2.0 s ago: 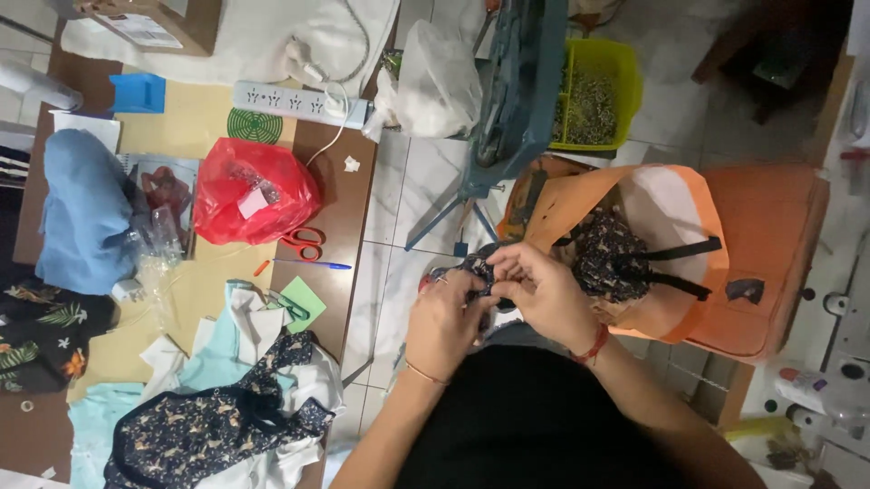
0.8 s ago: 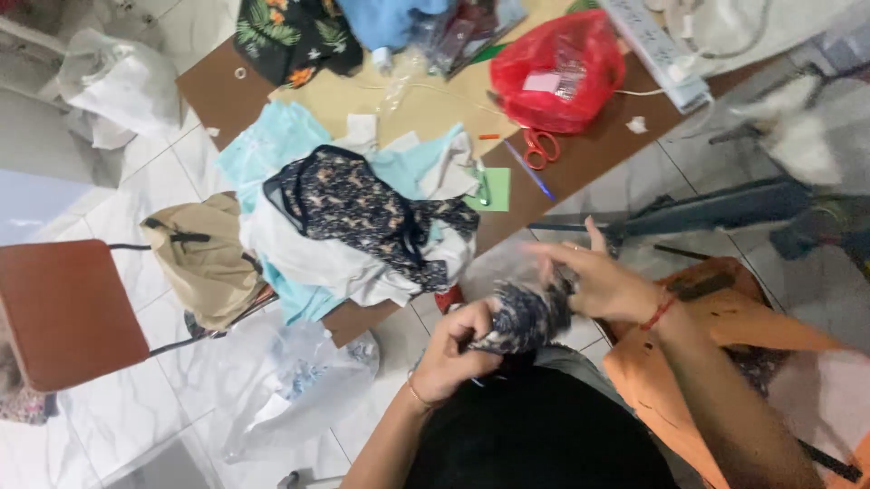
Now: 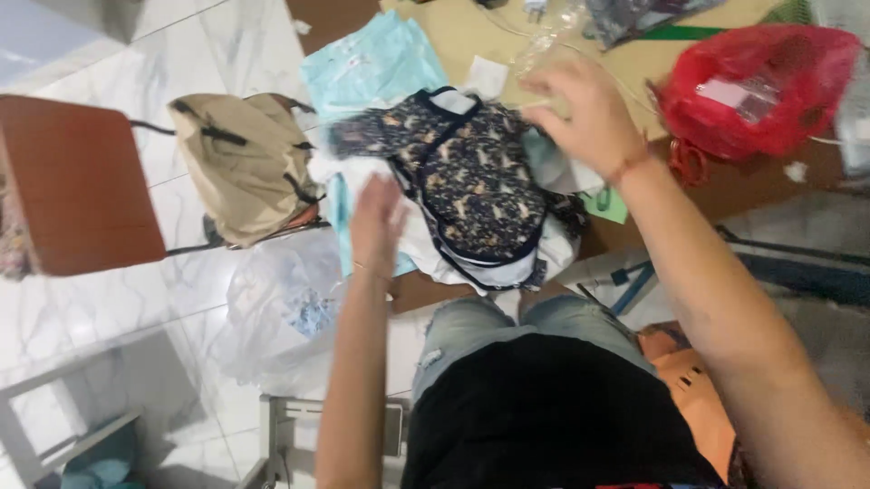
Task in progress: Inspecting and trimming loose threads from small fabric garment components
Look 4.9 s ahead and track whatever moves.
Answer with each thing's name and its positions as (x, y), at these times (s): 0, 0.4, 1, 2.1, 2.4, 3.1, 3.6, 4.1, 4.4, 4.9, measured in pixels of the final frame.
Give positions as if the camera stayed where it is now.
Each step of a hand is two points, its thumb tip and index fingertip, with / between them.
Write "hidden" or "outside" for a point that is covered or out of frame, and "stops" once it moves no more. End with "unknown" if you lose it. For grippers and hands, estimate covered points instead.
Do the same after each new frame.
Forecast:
left hand: (377, 186)/(376, 175) (459, 248)/(444, 254) (443, 246)/(437, 222) (429, 250)/(446, 245) (420, 253)/(441, 248) (481, 284)/(461, 287) (487, 266)/(477, 275) (481, 266)/(473, 276) (480, 270)/(469, 272) (487, 267)/(481, 266)
right hand: (520, 118)/(520, 95) (515, 262)/(520, 239) (524, 244)/(522, 231) (523, 242)/(513, 243) (524, 258)/(513, 254) (507, 270)/(507, 267) (508, 261)/(513, 257) (517, 258)/(521, 254) (529, 245)/(532, 243) (635, 155)/(634, 145)

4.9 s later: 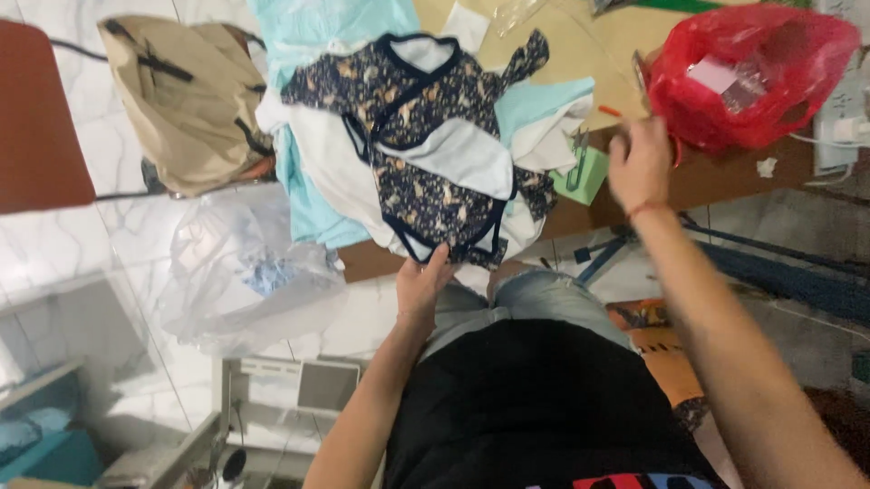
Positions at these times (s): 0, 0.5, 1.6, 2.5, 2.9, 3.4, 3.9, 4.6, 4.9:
small orange marking stick: (610, 111) (599, 115) (459, 248) (471, 241) (476, 239) (492, 236) stops
right hand: (615, 139)/(615, 128) (606, 120)/(603, 114) (450, 252)/(445, 249) (452, 265)/(448, 247) (453, 250)/(458, 241) (468, 252)/(472, 235) (473, 243)/(472, 237) stops

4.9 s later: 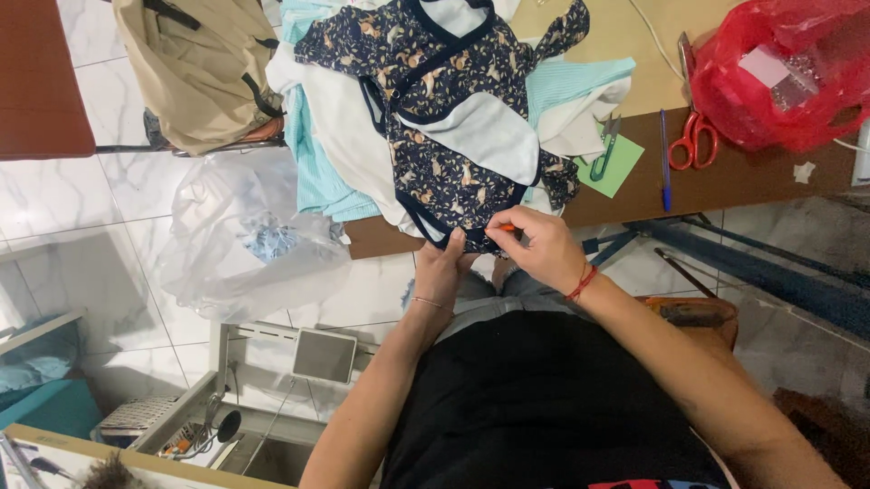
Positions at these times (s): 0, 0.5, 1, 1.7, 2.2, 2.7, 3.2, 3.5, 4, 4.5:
navy animal-print baby bodysuit: (459, 125) (461, 125) (464, 122) (383, 214) outside outside outside (863, 478) outside outside
small orange marking stick: (507, 227) (511, 221) (540, 215) (602, 169) (639, 142) stops
left hand: (459, 227)/(460, 221) (460, 226)/(460, 220) (457, 224)/(458, 221) (407, 286)/(397, 307) outside outside outside/(862, 471) outside/(856, 452) outside outside
right hand: (490, 228)/(488, 224) (494, 223)/(494, 221) (517, 208)/(518, 206) (694, 170)/(711, 147) outside outside outside outside outside outside

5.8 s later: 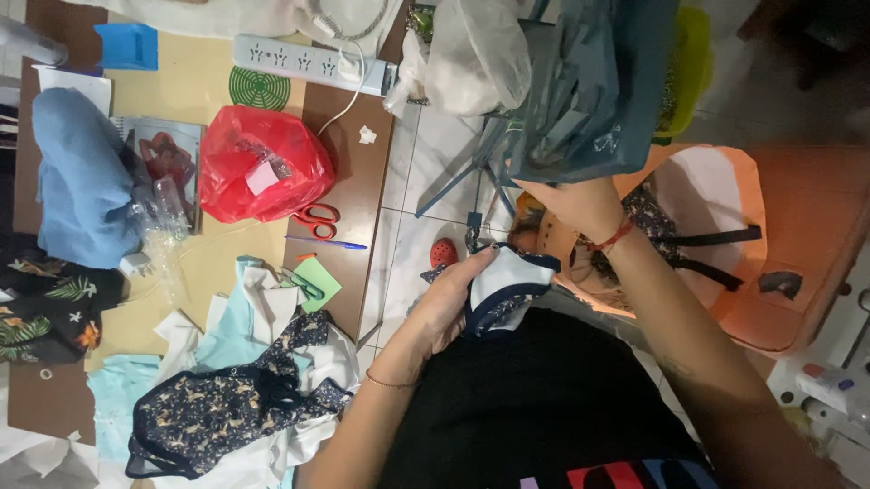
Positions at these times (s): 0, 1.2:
left hand: (499, 245)/(506, 265) (492, 256)/(511, 244)
right hand: (530, 162)/(515, 147) (533, 269)/(531, 251)

